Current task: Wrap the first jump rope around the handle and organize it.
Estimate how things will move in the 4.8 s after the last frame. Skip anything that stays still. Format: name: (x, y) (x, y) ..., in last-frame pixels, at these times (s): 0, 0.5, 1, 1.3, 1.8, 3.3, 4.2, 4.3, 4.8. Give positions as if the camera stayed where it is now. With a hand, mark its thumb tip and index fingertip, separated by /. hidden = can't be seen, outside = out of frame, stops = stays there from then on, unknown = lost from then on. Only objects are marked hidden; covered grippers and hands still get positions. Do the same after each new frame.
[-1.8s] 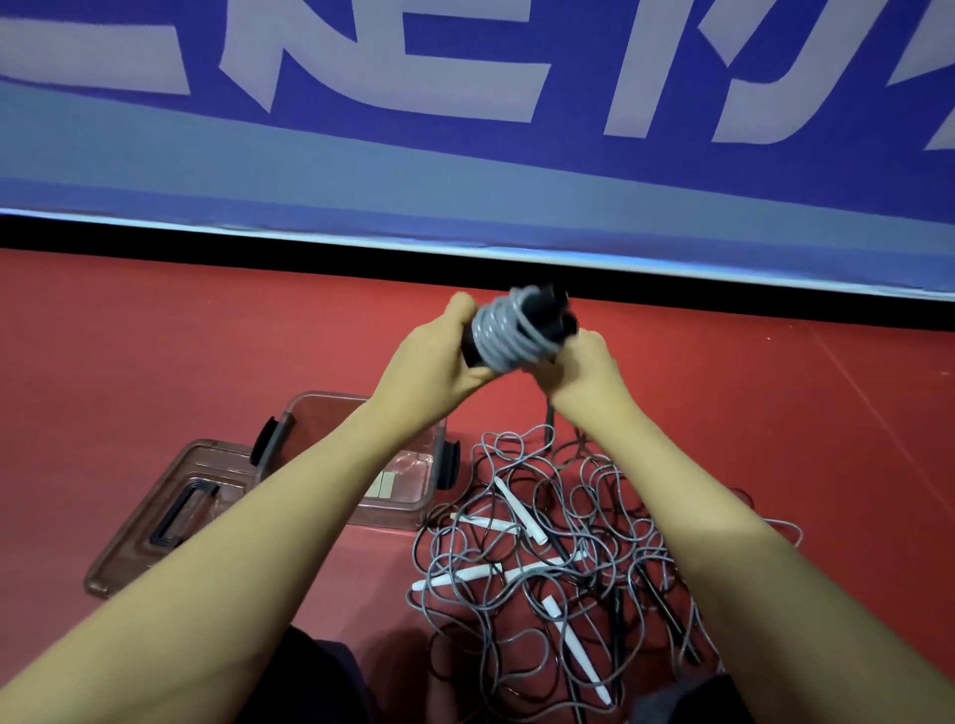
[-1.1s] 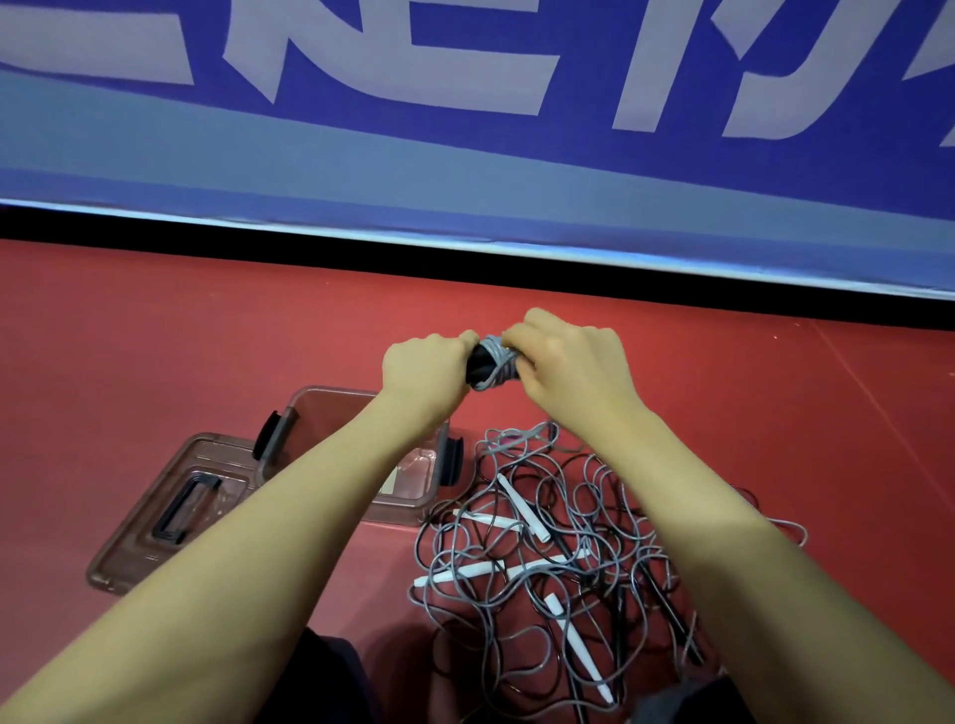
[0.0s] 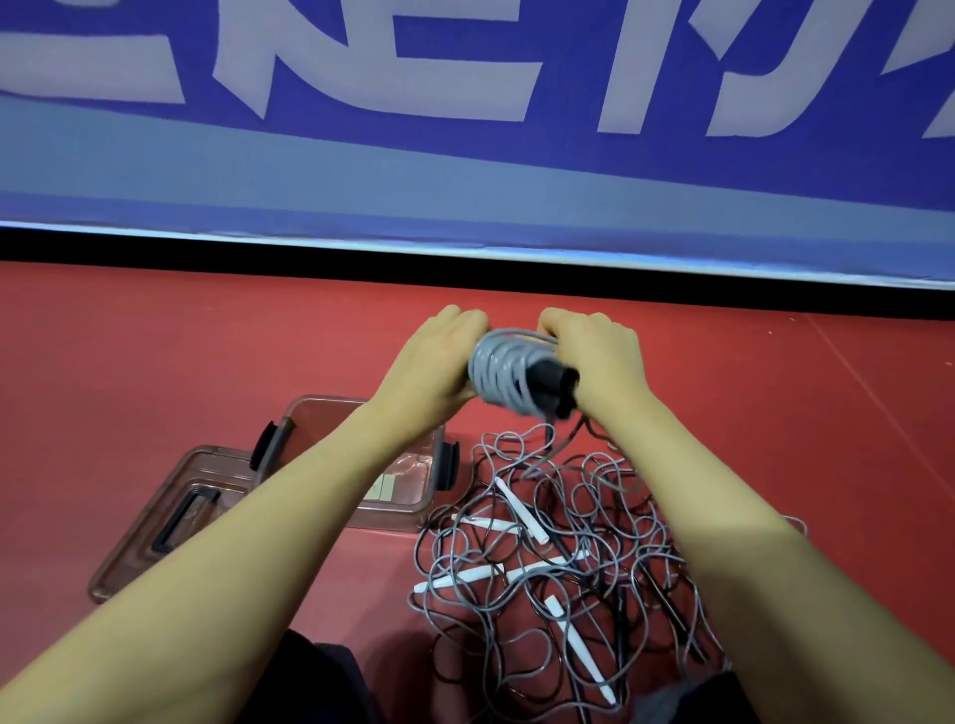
gray jump rope with black handles: (512, 372) (495, 311) (485, 357) (503, 394) (514, 408) (489, 350) (469, 333) (472, 348) (503, 391)
left hand: (511, 357)/(482, 348) (480, 340)/(454, 320) (428, 362)/(433, 349) (460, 376)/(460, 388) (458, 389)/(459, 393) (426, 365)/(432, 355) (406, 353)/(413, 334) (411, 360)/(421, 346) (456, 372)/(467, 372)
right hand: (533, 327)/(542, 339) (499, 369)/(525, 380) (501, 394)/(504, 401) (528, 354)/(514, 350) (539, 339)/(545, 342) (508, 385)/(504, 393) (494, 401)/(485, 385) (512, 391)/(487, 384) (528, 347)/(523, 331)

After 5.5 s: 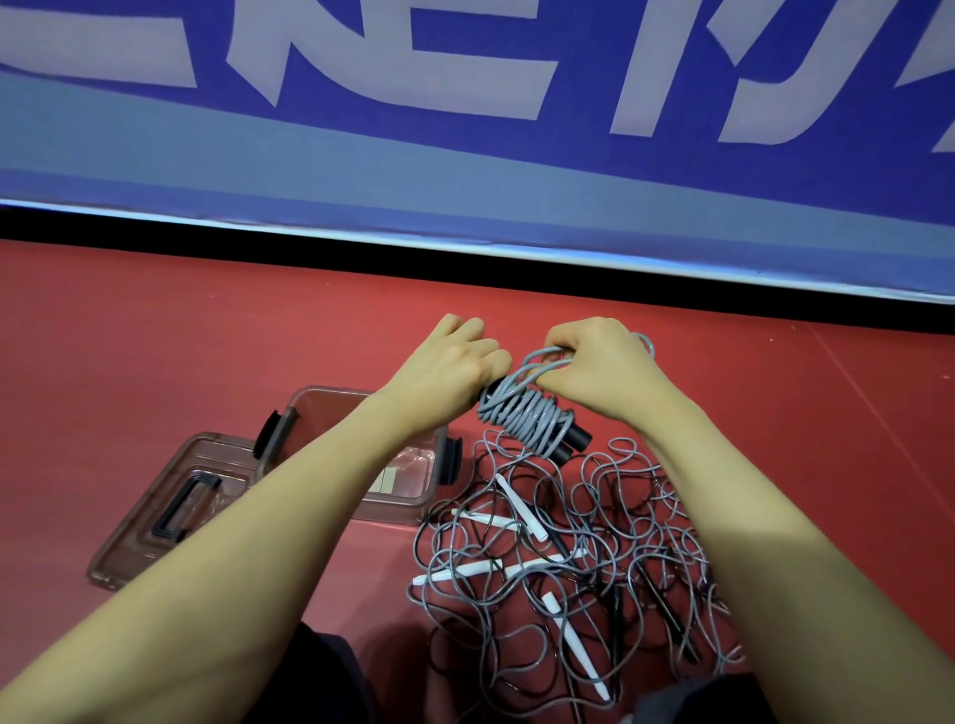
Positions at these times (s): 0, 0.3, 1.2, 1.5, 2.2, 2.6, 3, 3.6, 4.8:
gray jump rope with black handles: (524, 411) (520, 416) (543, 373) (510, 299) (496, 352) (500, 388) (502, 405) (530, 360) (506, 314)
left hand: (477, 361)/(476, 377) (467, 373)/(470, 385) (521, 384)/(526, 327) (516, 343)/(489, 305) (441, 366)/(437, 325) (470, 365)/(463, 363) (462, 363)/(453, 365) (556, 400)/(520, 307) (495, 350)/(489, 270)
right hand: (538, 368)/(553, 373) (517, 379)/(574, 381) (551, 306)/(550, 329) (539, 318)/(545, 358) (475, 394)/(509, 405) (489, 352)/(510, 367) (474, 362)/(506, 369) (520, 311)/(534, 345) (519, 333)/(511, 312)

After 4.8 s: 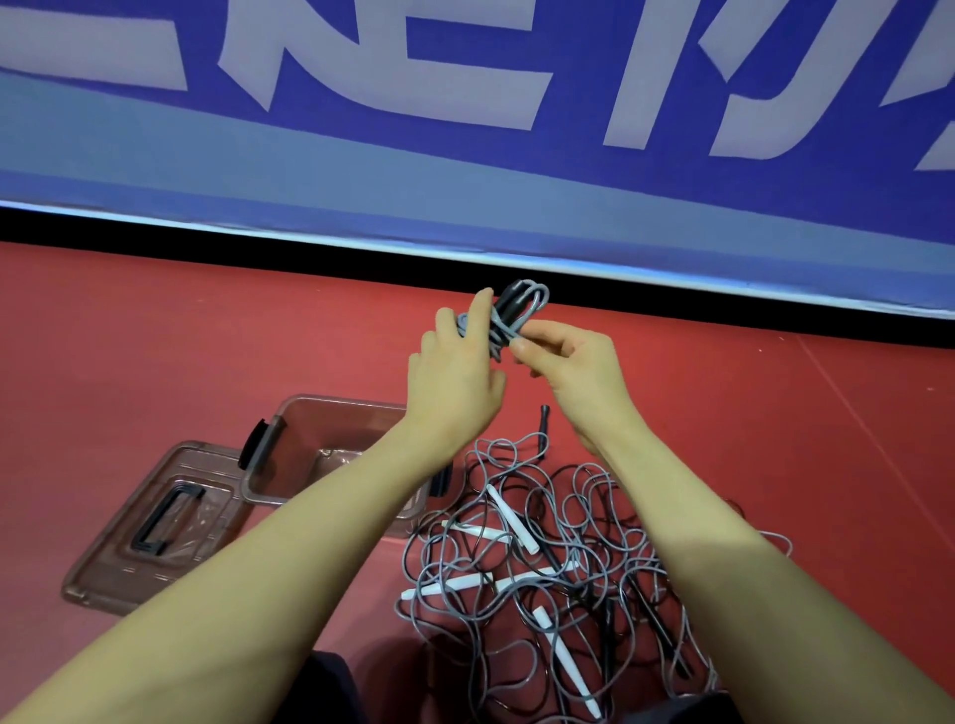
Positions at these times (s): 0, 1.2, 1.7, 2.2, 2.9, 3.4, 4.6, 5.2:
gray jump rope with black handles: (500, 327) (495, 343) (482, 347) (482, 366) (488, 385) (486, 398) (487, 386) (495, 384)
left hand: (488, 363)/(483, 282) (492, 382)/(490, 314) (487, 383)/(470, 355) (478, 404)/(469, 371) (501, 407)/(482, 402) (496, 366)/(484, 395) (496, 347)/(493, 376) (500, 350)/(513, 356)
right hand: (512, 346)/(504, 325) (513, 342)/(502, 330) (497, 342)/(488, 342) (501, 347)/(502, 309) (513, 369)/(512, 362) (517, 364)/(516, 360) (515, 370)/(512, 331) (518, 355)/(520, 339)

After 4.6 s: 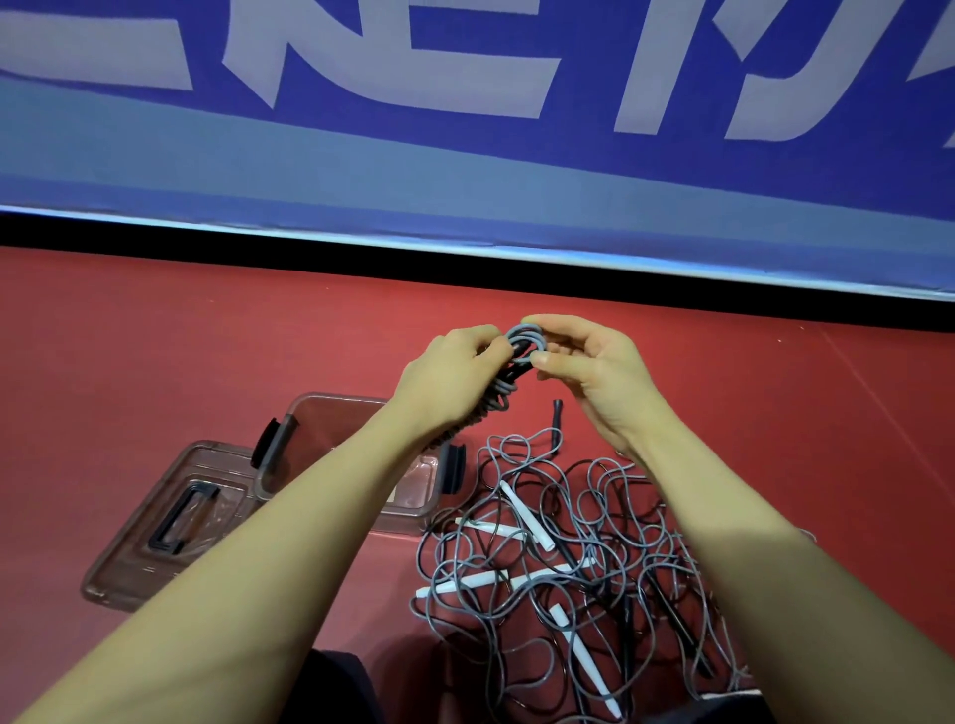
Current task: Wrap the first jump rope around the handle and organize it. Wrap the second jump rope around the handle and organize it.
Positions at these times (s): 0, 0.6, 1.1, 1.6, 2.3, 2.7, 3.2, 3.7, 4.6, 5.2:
gray jump rope with black handles: (500, 381) (511, 377) (513, 357) (515, 357) (520, 350) (524, 355) (546, 392) (576, 385) (337, 509) (309, 549)
left hand: (509, 340)/(506, 370) (513, 342)/(527, 349) (503, 324)/(508, 335) (511, 343)/(509, 344) (529, 330)/(525, 290) (533, 348)/(499, 357) (550, 426)/(525, 354) (548, 402)/(540, 352) (380, 503)/(357, 487) (331, 562)/(325, 538)
right hand: (529, 363)/(525, 323) (532, 348)/(533, 331) (526, 350)/(526, 317) (527, 338)/(530, 321) (542, 313)/(541, 319) (539, 344)/(536, 343) (566, 341)/(566, 344) (609, 301)/(594, 305) (391, 490)/(378, 500) (354, 569)/(341, 561)

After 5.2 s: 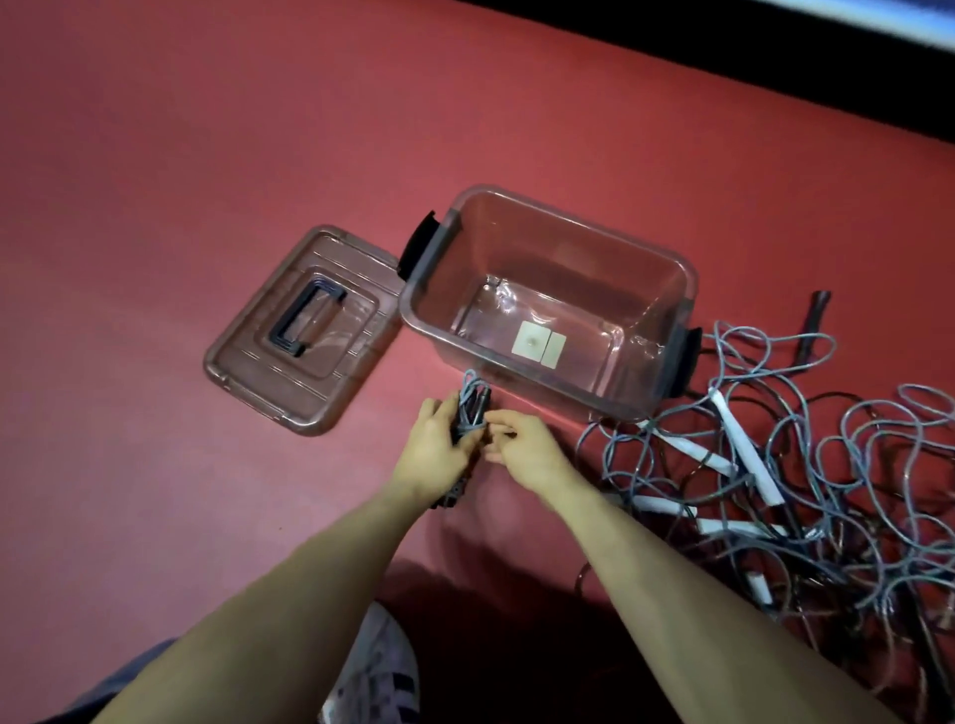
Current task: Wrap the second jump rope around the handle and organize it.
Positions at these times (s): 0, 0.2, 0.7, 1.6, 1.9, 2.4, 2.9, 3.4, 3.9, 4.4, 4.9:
gray jump rope with black handles: (469, 421) (469, 418) (478, 450) (478, 450) hidden hidden hidden hidden hidden hidden hidden
left hand: (476, 429)/(469, 395) (475, 419)/(447, 379) (596, 458)/(591, 459) outside unknown
right hand: (502, 446)/(483, 428) (499, 437)/(481, 414) (644, 462)/(621, 450) outside outside unknown

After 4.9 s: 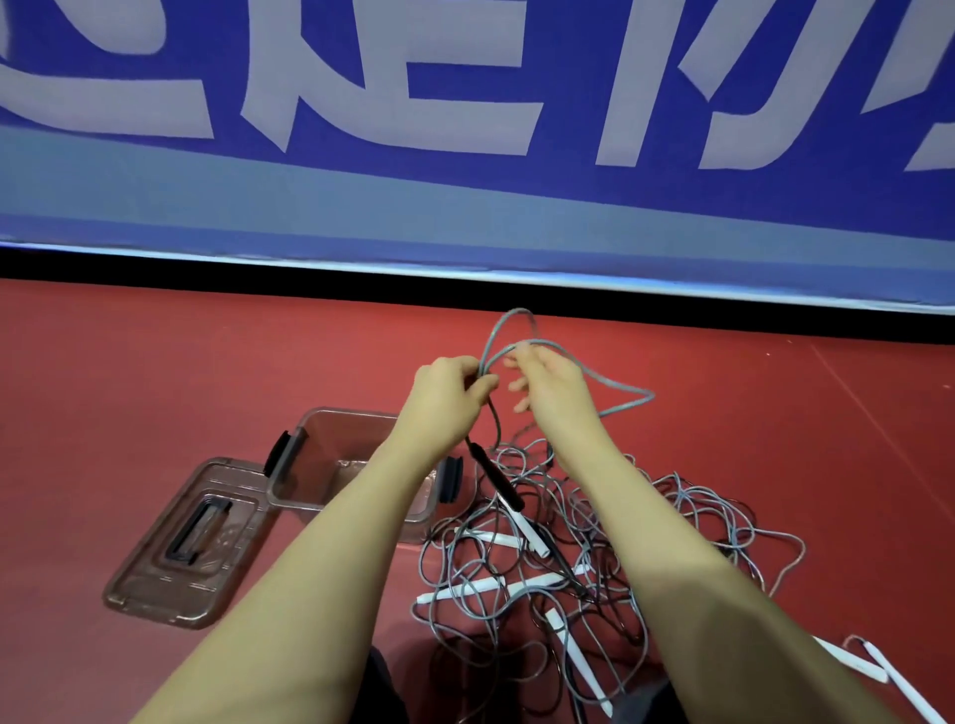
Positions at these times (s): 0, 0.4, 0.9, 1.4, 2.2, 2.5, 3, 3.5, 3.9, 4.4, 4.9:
gray jump rope with black handles: (489, 397) (474, 390) (508, 364) (514, 353) (518, 318) (535, 358) (514, 329) (521, 357) (514, 319) (523, 345) (517, 328)
left hand: (493, 374)/(486, 397) (493, 337)/(485, 363) (486, 388)/(490, 349) (514, 377)/(512, 383) (522, 305)/(527, 309) (535, 389)/(536, 379) (514, 332)/(509, 343) (526, 383)/(533, 369) (509, 323)/(513, 335) (512, 371)/(519, 341) (518, 327)/(520, 341)
right hand: (518, 349)/(498, 359) (457, 425)/(472, 413) (529, 336)/(521, 348) (593, 298)/(556, 315) (516, 349)/(510, 351) (565, 296)/(560, 310) (531, 359)/(524, 342) (540, 324)/(526, 333) (516, 374)/(508, 353) (544, 321)/(533, 331) (515, 381)/(500, 352)

